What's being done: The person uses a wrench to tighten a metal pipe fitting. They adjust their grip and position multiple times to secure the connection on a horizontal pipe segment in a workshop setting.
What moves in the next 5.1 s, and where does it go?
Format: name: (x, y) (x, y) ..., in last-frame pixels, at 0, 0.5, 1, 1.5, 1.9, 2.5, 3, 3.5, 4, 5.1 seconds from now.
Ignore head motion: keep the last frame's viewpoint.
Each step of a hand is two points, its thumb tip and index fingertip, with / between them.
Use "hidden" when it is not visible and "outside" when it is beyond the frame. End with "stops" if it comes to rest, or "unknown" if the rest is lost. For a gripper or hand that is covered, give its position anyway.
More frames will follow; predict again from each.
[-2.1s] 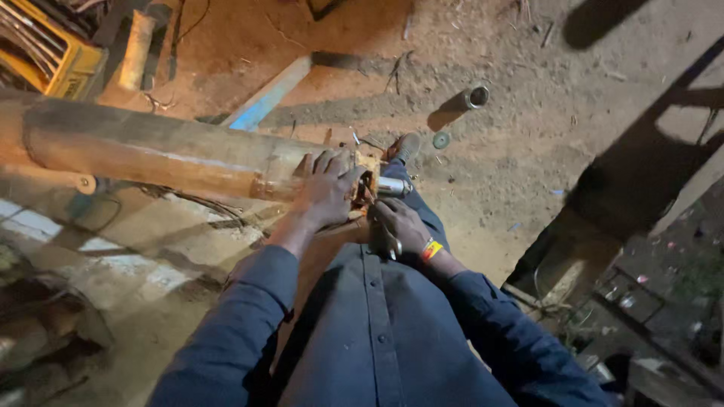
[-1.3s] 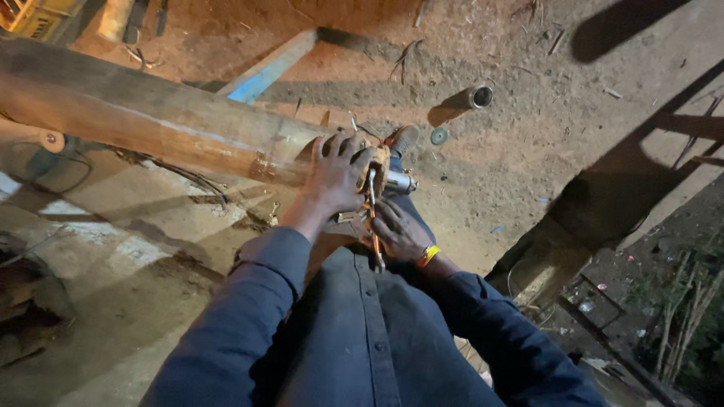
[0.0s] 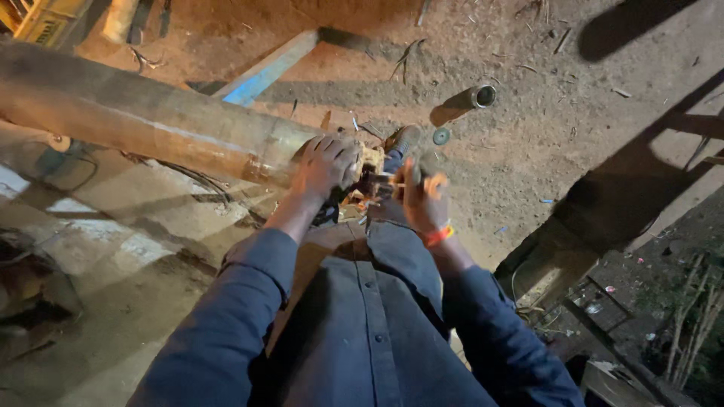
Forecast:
metal combination wrench: (405, 184) (381, 219) (405, 166) (411, 141) (402, 212) (392, 209) (409, 145) (385, 220) stops
left hand: (351, 166)/(358, 148) (363, 196)/(357, 145) (372, 181)/(357, 148) (367, 181)/(353, 151) (369, 190)/(343, 153) (365, 207)/(348, 158) (364, 208)/(351, 161) (360, 189)/(353, 150) (361, 176)/(363, 142) (357, 196)/(347, 155)
right hand: (407, 162)/(396, 183) (378, 241)/(375, 226) (400, 157)/(398, 163) (407, 122)/(402, 149) (388, 212)/(392, 210) (383, 210)/(385, 204) (403, 136)/(400, 141) (385, 230)/(380, 218) (377, 227)/(383, 209) (377, 221)/(383, 221)

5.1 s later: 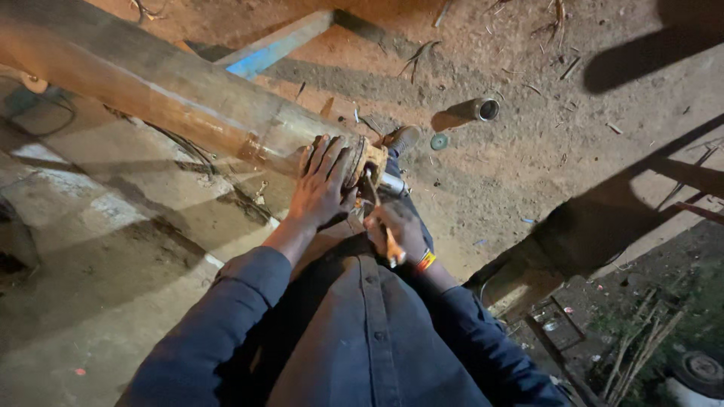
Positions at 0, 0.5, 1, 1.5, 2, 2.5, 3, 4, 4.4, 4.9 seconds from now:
metal combination wrench: (381, 219) (368, 220) (388, 200) (403, 189) (370, 222) (404, 133) (384, 213) (420, 210) (420, 233) (411, 225)
long rusty metal pipe with end fitting: (175, 93) (173, 88) (169, 90) (167, 90) (172, 91) (173, 97) (173, 91) (169, 92) (175, 88) (197, 97)
left hand: (352, 192)/(349, 149) (357, 203)/(356, 145) (354, 195)/(360, 150) (351, 198)/(359, 148) (354, 207)/(355, 148) (343, 195)/(347, 160) (344, 177)/(357, 145) (355, 183)/(361, 158) (352, 177)/(351, 170) (338, 171)/(338, 167)
right hand: (370, 222)/(375, 222) (365, 241)/(364, 230) (368, 190)/(379, 183) (398, 178)/(401, 185) (367, 239)/(363, 227) (400, 132)/(396, 140) (374, 214)/(374, 205) (417, 206)/(409, 206) (419, 228)/(408, 233) (410, 223)/(402, 223)

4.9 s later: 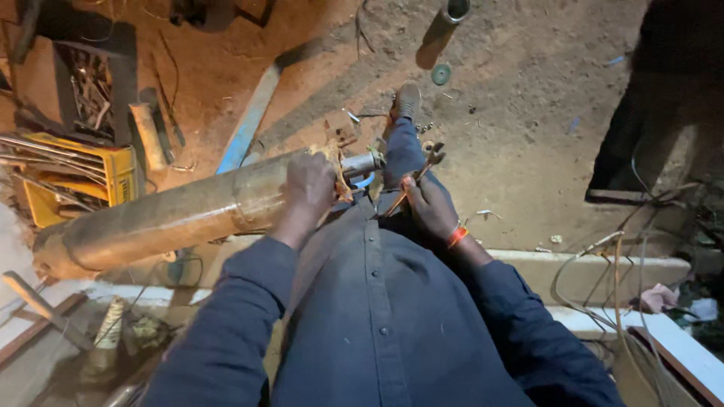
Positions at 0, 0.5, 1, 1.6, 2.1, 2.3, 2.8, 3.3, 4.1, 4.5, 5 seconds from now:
metal combination wrench: (414, 181) (374, 179) (350, 195) (359, 185) (369, 191) (366, 186) (354, 183) (349, 149) (366, 145) (364, 169) (346, 156)
long rusty metal pipe with end fitting: (192, 213) (194, 212) (183, 216) (176, 219) (179, 218) (182, 215) (189, 217) (193, 220) (167, 226) (176, 224) (183, 221)
left hand: (328, 184)/(326, 180) (289, 189)/(285, 176) (303, 191)/(294, 163) (313, 184)/(302, 156) (344, 189)/(321, 152) (348, 185)/(317, 150) (346, 180)/(318, 164) (343, 183)/(328, 175) (329, 190)/(302, 173) (348, 171)/(303, 165) (368, 200)/(364, 175)
right hand: (409, 181)/(408, 185) (374, 202)/(377, 202) (354, 217)/(357, 211) (357, 205)/(357, 189) (376, 206)/(375, 200) (369, 195)/(369, 192) (352, 199)/(356, 192) (337, 128)/(356, 145) (357, 142)/(357, 150) (350, 168)/(355, 172) (339, 158)/(346, 161)

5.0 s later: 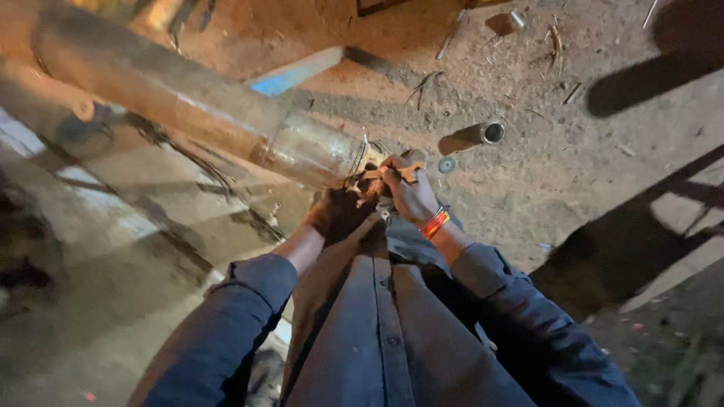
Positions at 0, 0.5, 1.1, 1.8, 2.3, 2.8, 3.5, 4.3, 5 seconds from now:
metal combination wrench: (387, 173) (382, 168) (385, 155) (385, 153) (392, 154) (385, 201) (369, 214) (378, 190) (388, 147)
left hand: (361, 217)/(372, 195) (388, 205)/(382, 167) (330, 191)/(323, 190) (344, 217)/(333, 212) (339, 220)/(332, 219) (343, 226)/(331, 218) (319, 212)/(314, 204) (327, 218)/(323, 212) (337, 210)/(332, 205)
right hand: (382, 171)/(382, 177) (371, 167)/(371, 169) (382, 149)/(388, 148) (380, 137)/(386, 139) (385, 141)/(392, 150) (381, 203)/(383, 195) (365, 237)/(362, 209) (374, 198)/(374, 187) (387, 132)/(386, 134)

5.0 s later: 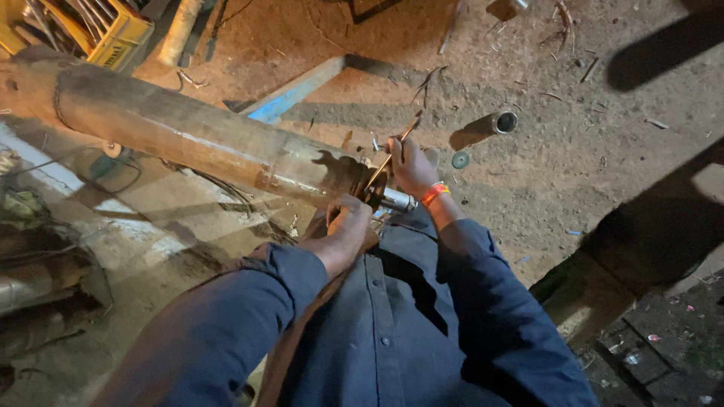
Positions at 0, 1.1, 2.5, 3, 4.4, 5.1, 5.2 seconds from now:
metal combination wrench: (391, 155) (386, 227) (381, 225) (386, 222) (419, 165) (389, 222) (391, 225)
left hand: (349, 220)/(344, 216) (345, 228)/(344, 217) (326, 218)/(327, 215) (335, 220)/(335, 218) (349, 231)/(350, 226) (327, 191)/(321, 165) (328, 193)/(319, 148)
right hand: (389, 140)/(388, 143) (388, 242)/(382, 226) (377, 250)/(374, 226) (392, 245)/(384, 220) (419, 152)/(421, 141) (388, 245)/(389, 229) (392, 254)/(389, 232)

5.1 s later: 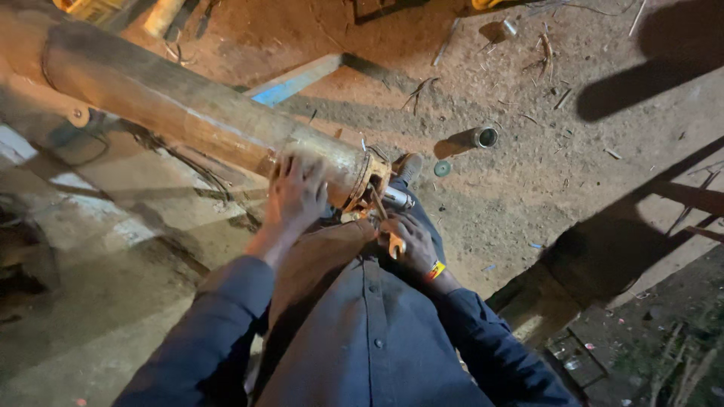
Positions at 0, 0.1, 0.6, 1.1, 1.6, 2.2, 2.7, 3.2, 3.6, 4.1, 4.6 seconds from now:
metal combination wrench: (385, 220) (386, 224) (405, 184) (427, 173) (383, 229) (447, 206) (460, 249) (452, 252) (456, 252) (425, 240) (389, 224)
long rusty metal pipe with end fitting: (183, 109) (183, 112) (189, 114) (191, 117) (193, 116) (193, 115) (201, 111) (199, 110) (198, 108) (193, 109) (190, 107)
left hand: (325, 185)/(322, 158) (325, 187)/(321, 142) (322, 199)/(329, 143) (316, 187)/(328, 142) (326, 203)/(328, 145) (329, 194)/(324, 142) (369, 183)/(370, 173) (369, 179)/(372, 168) (372, 172)/(372, 170) (341, 169)/(342, 148) (360, 201)/(350, 153)
right hand: (381, 243)/(384, 227) (383, 252)/(384, 230) (414, 170)/(410, 172) (436, 157)/(425, 173) (379, 243)/(379, 230) (451, 203)/(438, 204) (470, 242)/(471, 238) (472, 241)/(448, 245) (467, 237)/(446, 244) (425, 242)/(427, 238) (383, 224)/(384, 223)

